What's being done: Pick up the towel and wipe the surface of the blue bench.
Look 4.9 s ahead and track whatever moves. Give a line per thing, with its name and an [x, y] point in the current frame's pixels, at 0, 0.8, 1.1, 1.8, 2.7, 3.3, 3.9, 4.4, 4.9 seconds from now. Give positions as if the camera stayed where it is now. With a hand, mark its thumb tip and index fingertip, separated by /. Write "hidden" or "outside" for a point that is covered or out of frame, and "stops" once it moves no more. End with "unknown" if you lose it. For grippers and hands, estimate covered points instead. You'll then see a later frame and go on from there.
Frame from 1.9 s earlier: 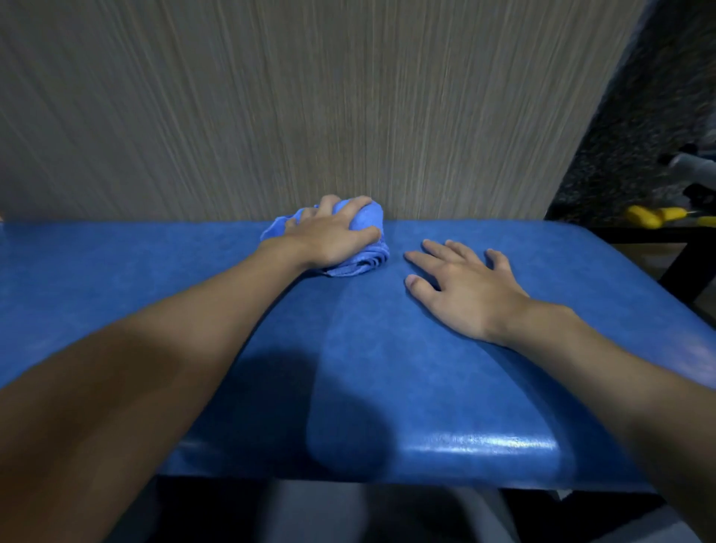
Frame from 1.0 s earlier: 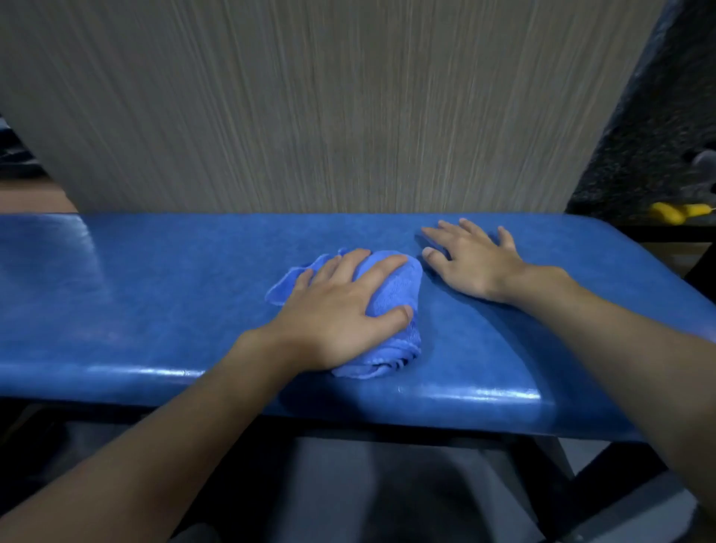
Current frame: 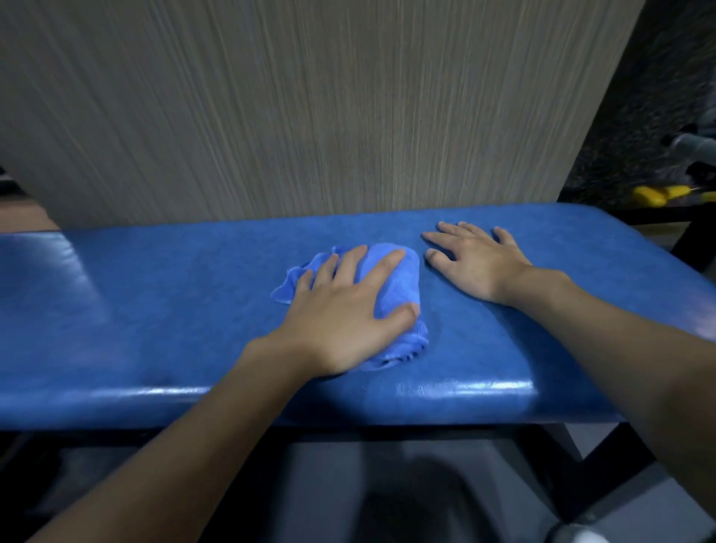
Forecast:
blue towel: [364, 303] [356, 231] [358, 240] [355, 309] [347, 302] [344, 256] [345, 267] [339, 293] [343, 231]
left hand: [409, 305]/[400, 249] [393, 224]/[386, 198] [393, 236]/[385, 203] [400, 306]/[394, 253] [394, 303]/[384, 247] [381, 251]/[376, 216] [388, 268]/[373, 223] [386, 297]/[372, 241] [379, 228]/[367, 197]
right hand: [429, 250]/[423, 232] [422, 257]/[420, 236] [422, 258]/[419, 236] [417, 257]/[415, 238] [417, 259]/[417, 239] [415, 258]/[414, 237] [415, 258]/[415, 237] [406, 252]/[404, 235] [406, 254]/[402, 235]

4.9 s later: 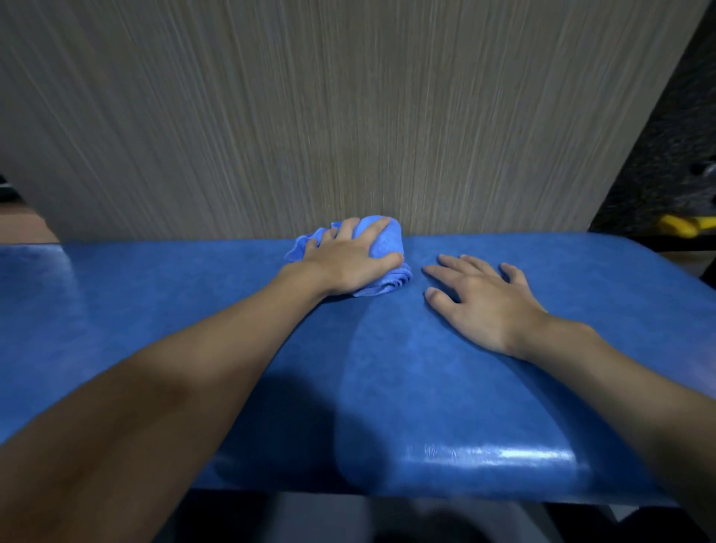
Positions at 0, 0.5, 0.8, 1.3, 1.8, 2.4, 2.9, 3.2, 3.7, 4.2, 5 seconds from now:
blue towel: [358, 256] [340, 388] [338, 343] [340, 255] [316, 364] [336, 260] [328, 306] [309, 372] [329, 258] [314, 321] [317, 256]
left hand: [398, 254]/[385, 220] [401, 419]/[387, 309] [391, 350]/[380, 280] [378, 253]/[368, 220] [371, 393]/[363, 299] [375, 261]/[364, 223] [373, 316]/[362, 260] [357, 398]/[355, 301] [362, 254]/[352, 223] [360, 333]/[348, 269] [352, 252]/[340, 221]
right hand: [428, 286]/[423, 263] [432, 284]/[427, 275] [414, 291]/[412, 271] [414, 292]/[413, 266] [414, 292]/[413, 273] [402, 292]/[401, 268] [403, 293]/[403, 270] [401, 291]/[403, 273] [394, 292]/[395, 266] [394, 292]/[397, 267] [379, 292]/[379, 265]

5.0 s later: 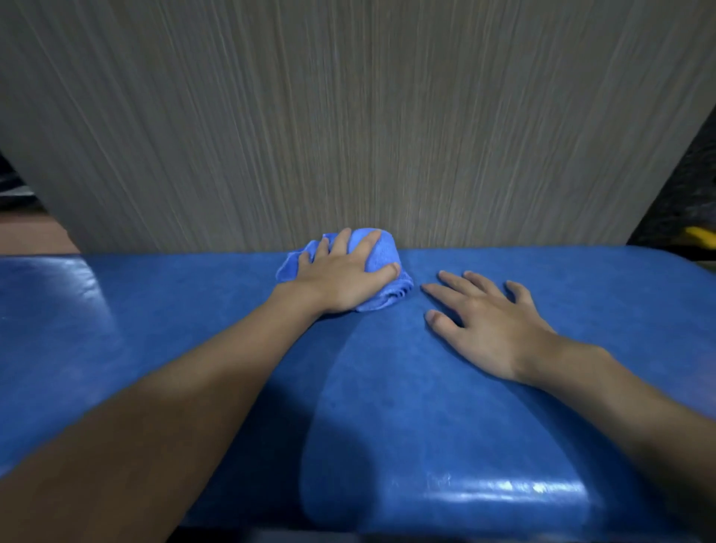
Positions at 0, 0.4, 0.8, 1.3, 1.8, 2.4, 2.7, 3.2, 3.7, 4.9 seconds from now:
blue towel: [354, 270] [351, 304] [331, 404] [331, 269] [316, 364] [316, 290] [316, 273] [281, 404] [303, 279] [284, 301]
left hand: [393, 267]/[374, 233] [395, 309]/[376, 259] [393, 429]/[372, 319] [368, 265]/[352, 233] [365, 382]/[353, 300] [354, 290]/[342, 249] [353, 272]/[337, 238] [329, 431]/[328, 324] [337, 278]/[327, 241] [320, 301]/[314, 256]
right hand: [428, 309]/[422, 280] [428, 310]/[424, 280] [417, 293]/[409, 266] [406, 306]/[402, 279] [404, 308]/[403, 282] [387, 299]/[382, 274] [388, 299]/[382, 274] [387, 297]/[385, 283] [366, 304]/[363, 277] [355, 307]/[353, 282]

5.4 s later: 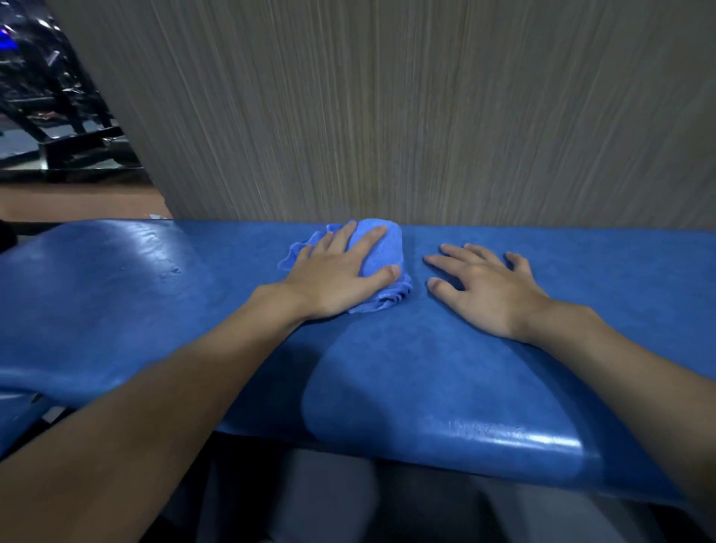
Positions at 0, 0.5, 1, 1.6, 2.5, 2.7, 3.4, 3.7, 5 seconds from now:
blue towel: [357, 264] [327, 352] [350, 240] [309, 344] [337, 249] [318, 296] [327, 255] [332, 240] [320, 239]
left hand: [398, 269]/[382, 228] [370, 367]/[368, 284] [383, 238]/[371, 208] [348, 371]/[354, 284] [367, 250]/[359, 216] [353, 307]/[353, 252] [358, 255]/[355, 220] [365, 242]/[356, 210] [351, 240]/[344, 211]
right hand: [429, 276]/[426, 254] [428, 268]/[423, 252] [416, 275]/[411, 254] [416, 277]/[411, 255] [393, 280]/[392, 254] [393, 280]/[392, 255] [388, 275]/[388, 253] [388, 276]/[388, 253] [378, 275]/[377, 252]

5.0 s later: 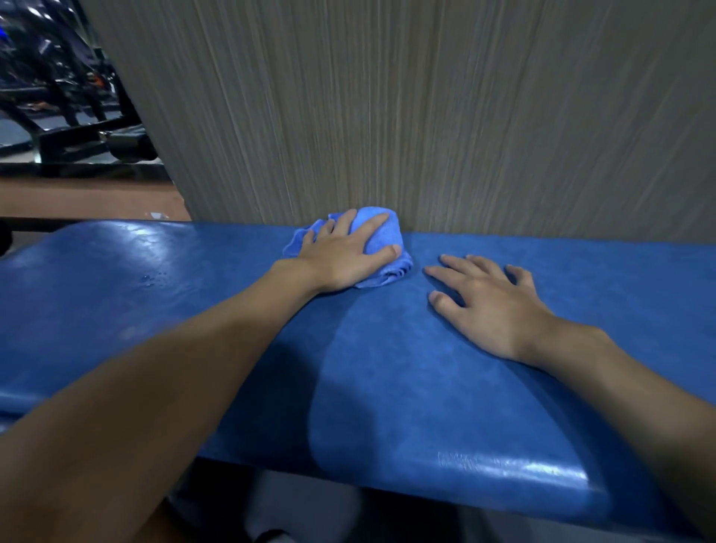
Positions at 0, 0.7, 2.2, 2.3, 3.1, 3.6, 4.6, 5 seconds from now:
blue towel: [358, 247] [329, 348] [320, 311] [327, 281] [292, 356] [310, 278] [275, 360] [309, 256]
left hand: [396, 250]/[383, 217] [371, 372]/[374, 287] [364, 319]/[360, 258] [365, 287]/[364, 239] [334, 382]/[340, 295] [347, 281]/[345, 235] [314, 375]/[321, 290] [347, 251]/[338, 217]
right hand: [431, 290]/[424, 264] [423, 278]/[415, 248] [399, 282]/[393, 258] [397, 283]/[393, 258] [399, 286]/[396, 266] [382, 282]/[378, 259] [380, 279]/[375, 264] [366, 276]/[364, 254]

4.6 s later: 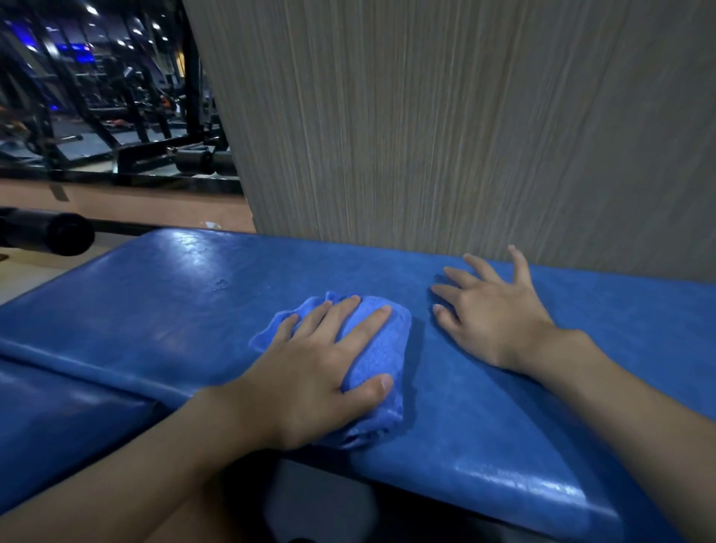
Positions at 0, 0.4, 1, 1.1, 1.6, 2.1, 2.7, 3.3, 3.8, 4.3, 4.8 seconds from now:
blue towel: [345, 365] [366, 274] [339, 326] [327, 347] [345, 291] [344, 285] [314, 317] [328, 282] [278, 340] [327, 258] [273, 333]
left hand: [381, 382]/[386, 305] [403, 272]/[394, 239] [373, 339]/[377, 282] [363, 363]/[370, 295] [379, 294]/[377, 252] [380, 289]/[372, 253] [349, 319]/[350, 272] [361, 283]/[354, 250] [311, 345]/[321, 288] [355, 255]/[352, 229] [298, 347]/[317, 287]
right hand: [436, 300]/[429, 286] [421, 296]/[417, 275] [418, 297]/[416, 275] [419, 298]/[417, 277] [409, 293]/[408, 271] [408, 294]/[407, 271] [391, 288]/[390, 265] [391, 288]/[388, 268] [385, 282]/[385, 266] [369, 285]/[369, 262] [368, 286]/[370, 268]

